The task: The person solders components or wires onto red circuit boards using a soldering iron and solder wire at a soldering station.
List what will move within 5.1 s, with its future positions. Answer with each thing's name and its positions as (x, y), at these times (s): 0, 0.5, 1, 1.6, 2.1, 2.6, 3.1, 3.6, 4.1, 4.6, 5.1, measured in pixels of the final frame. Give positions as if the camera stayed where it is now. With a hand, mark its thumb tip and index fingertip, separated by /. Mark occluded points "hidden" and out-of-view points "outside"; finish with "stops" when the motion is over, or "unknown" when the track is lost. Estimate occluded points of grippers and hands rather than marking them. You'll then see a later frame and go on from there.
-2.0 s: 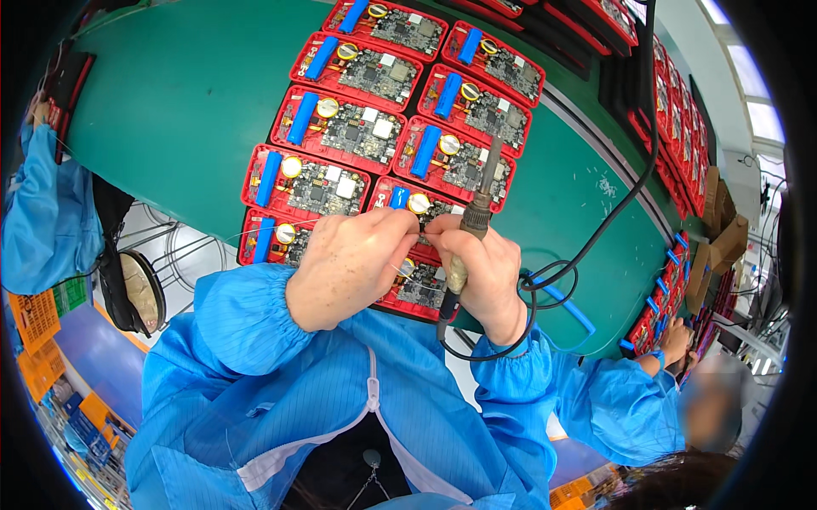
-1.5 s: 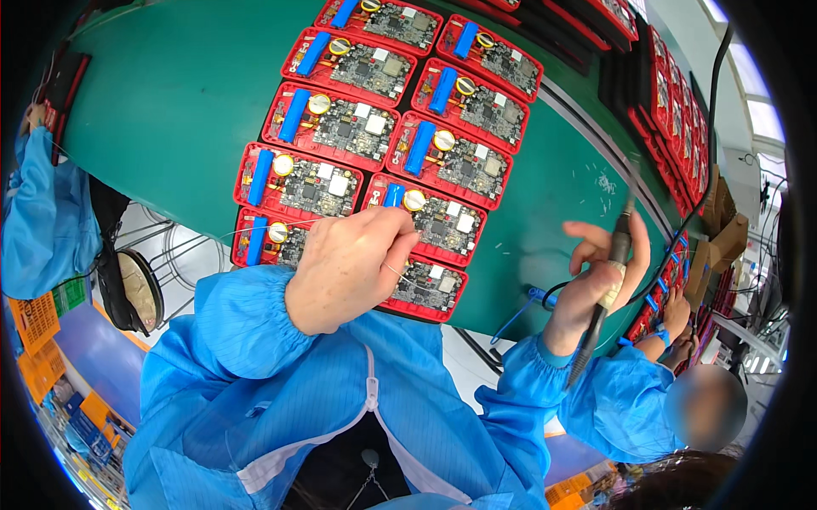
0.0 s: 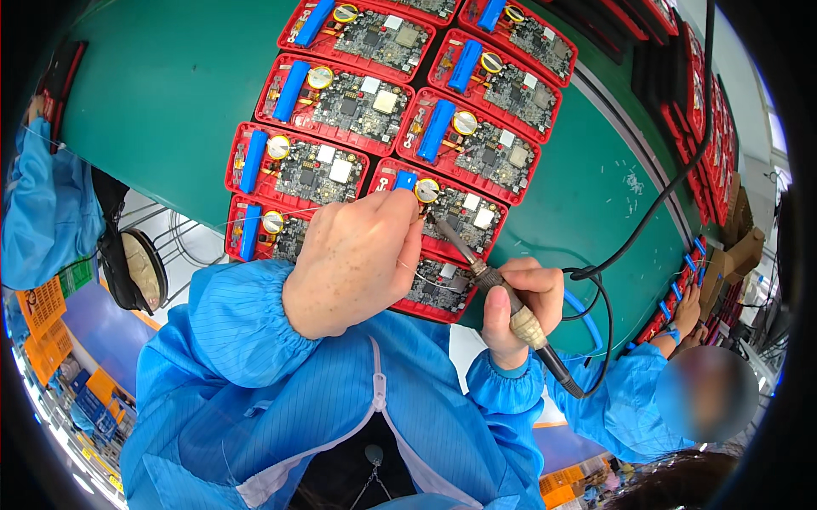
soldering iron: (508, 303) (506, 303) (515, 303) (510, 299) (579, 273) (506, 174) (633, 207) (569, 245) (547, 246) (558, 244) (610, 219)
solder wire: (294, 212) (294, 212) (296, 211) (297, 210) (267, 219) (447, 205) (446, 195) (450, 193) (448, 197) (450, 195) (434, 212)
left hand: (408, 227)/(403, 224) (410, 226)/(403, 222) (410, 225)/(403, 221) (413, 223)/(397, 225) (411, 227)/(408, 213) (444, 164)/(438, 160) (444, 161)/(439, 157) (441, 162)/(432, 161) (440, 164)/(431, 163) (439, 162)/(436, 155) (437, 171)/(429, 158)
right hand: (481, 286)/(512, 278) (476, 286)/(508, 276) (490, 287)/(519, 276) (480, 288)/(511, 276) (530, 273)/(581, 229) (483, 186)/(476, 167) (611, 186)/(625, 165) (542, 224)/(562, 212) (518, 227)/(539, 213) (534, 225)/(553, 210) (582, 207)/(612, 186)

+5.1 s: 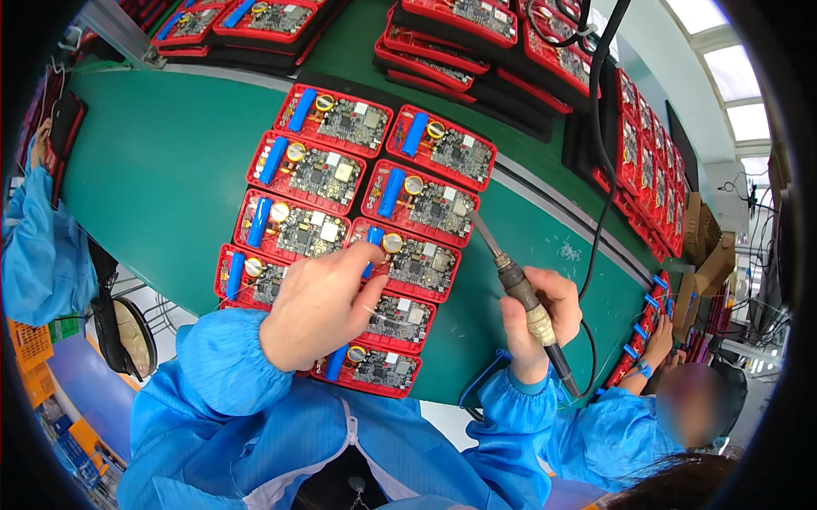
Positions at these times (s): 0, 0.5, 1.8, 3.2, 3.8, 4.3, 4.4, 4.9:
soldering iron: (526, 300) (451, 212) (549, 266) (499, 281) (527, 236) (471, 170) stops
solder wire: (374, 312) (390, 230) (399, 229) (409, 243) (433, 168) stops
left hand: (374, 280)/(367, 269) (389, 213)/(389, 195) (397, 214)/(389, 214) (399, 215)/(391, 209) (425, 154)/(426, 138) (424, 158)/(428, 147) stops
right hand: (497, 295)/(529, 270) (420, 226)/(424, 209) (542, 269)/(545, 219) (474, 266)/(497, 252) (475, 233)/(509, 186) (451, 176)/(450, 157) stops

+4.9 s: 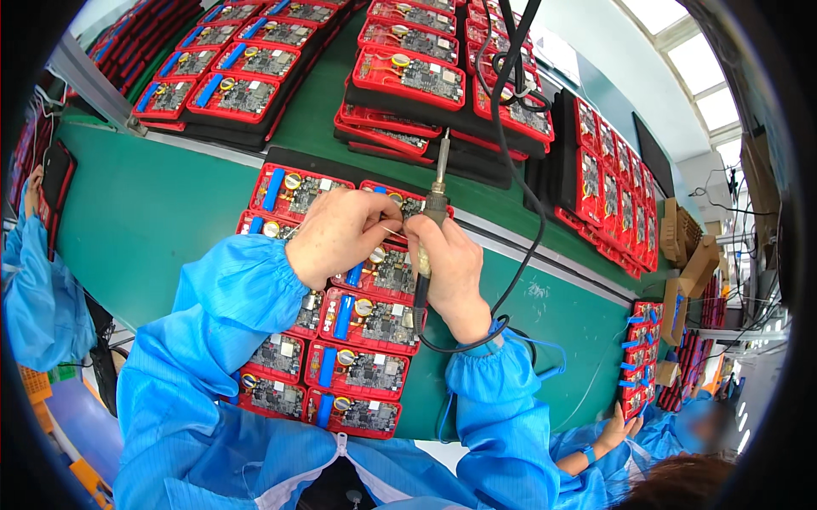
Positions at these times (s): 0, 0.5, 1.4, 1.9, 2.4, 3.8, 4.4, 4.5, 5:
soldering iron: (429, 233) (484, 246) (526, 275) (480, 278) (469, 282) (463, 281) (468, 281) (475, 282) (525, 331)
solder wire: (394, 232) (395, 241) (285, 230) (281, 235) (286, 236) (393, 240) (394, 242) (397, 242) (301, 222)
left hand: (390, 226)/(393, 217) (394, 224)/(392, 219) (386, 223)/(382, 218) (381, 227)/(377, 221) (381, 225)/(375, 222) (379, 223)/(372, 221) (379, 221)/(372, 221) (380, 221)/(372, 221) (311, 205)/(311, 186)
right hand: (418, 243)/(409, 223) (452, 243)/(458, 228) (484, 261)/(513, 223) (453, 261)/(471, 247) (439, 260)/(455, 257) (432, 260)/(450, 257) (438, 259)/(456, 256) (445, 259)/(462, 257) (499, 300)/(515, 292)

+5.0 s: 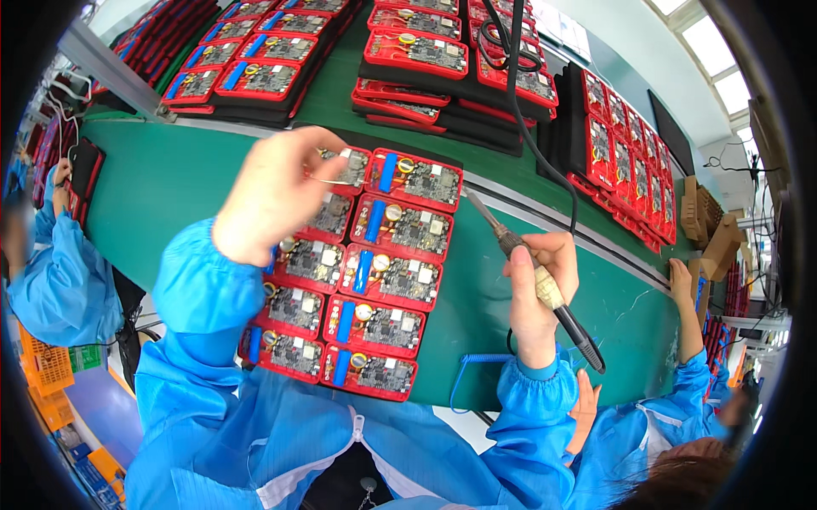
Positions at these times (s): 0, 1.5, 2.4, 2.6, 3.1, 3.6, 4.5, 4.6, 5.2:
soldering iron: (536, 274) (729, 445) hidden hidden hidden hidden hidden hidden hidden
solder wire: (327, 181) (235, 104) (240, 86) hidden hidden hidden hidden hidden hidden
black foam tray of red circuit boards: (249, 48) (249, 48) (249, 48) (249, 48) (249, 48) (241, 36) (261, 34) (261, 38) (243, 51)
left hand: (335, 165)/(336, 149) (242, 112)/(257, 105) (249, 94)/(254, 95) (238, 108)/(246, 105) (235, 104)/(240, 100) (232, 76)/(239, 76) (209, 87)/(213, 82) (209, 94)/(215, 83) (176, 124)/(182, 100)

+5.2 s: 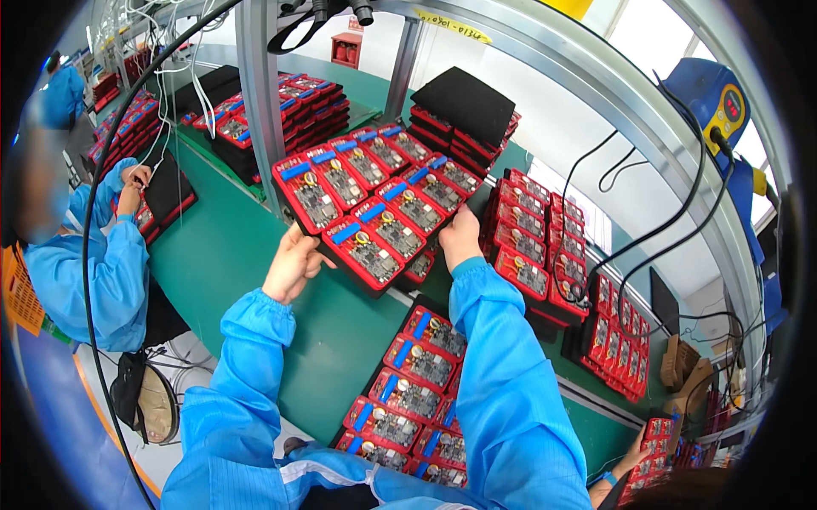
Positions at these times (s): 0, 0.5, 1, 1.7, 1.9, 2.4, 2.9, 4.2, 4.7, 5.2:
black foam tray of red circuit boards: (377, 198) (395, 304) (433, 396) (430, 390) (426, 393) (428, 392) (424, 388) (428, 386) (437, 393) (443, 395)
left hand: (316, 241)/(326, 221) (310, 374)/(316, 343) (379, 474)/(378, 452) (294, 395)/(306, 397) (314, 415)/(321, 390) (359, 461)/(324, 412) (355, 458)/(320, 409) (359, 331)/(371, 317) (362, 339)/(375, 322) (331, 268)/(343, 261)
right hand: (459, 199)/(454, 190) (519, 286)/(509, 273) (521, 374)/(509, 363) (506, 439)/(503, 420) (475, 473)/(483, 447) (428, 492)/(480, 469) (458, 499)/(481, 479) (530, 399)/(557, 383) (519, 401)/(540, 383) (543, 406)/(565, 392)

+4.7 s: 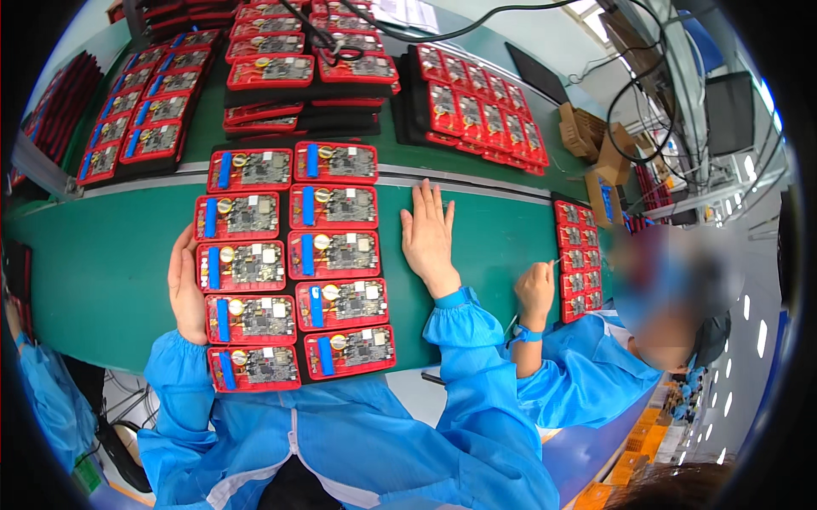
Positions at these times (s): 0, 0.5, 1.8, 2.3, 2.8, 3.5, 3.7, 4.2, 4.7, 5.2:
soldering iron: hidden hidden hidden (696, 34) (349, 206) (331, 189) (322, 190) (317, 192) (311, 193) (315, 186)
solder wire: hidden hidden hidden (152, 198) (89, 240) (137, 208) (147, 209) stops
left hand: (183, 248)/(192, 225) (141, 208)/(153, 194) (176, 199)/(183, 210) (149, 224)/(156, 232) (147, 198)/(143, 193) (200, 191)/(196, 188) (212, 193)/(203, 191) stops
right hand: (401, 218)/(412, 188) (426, 208)/(443, 180) unknown

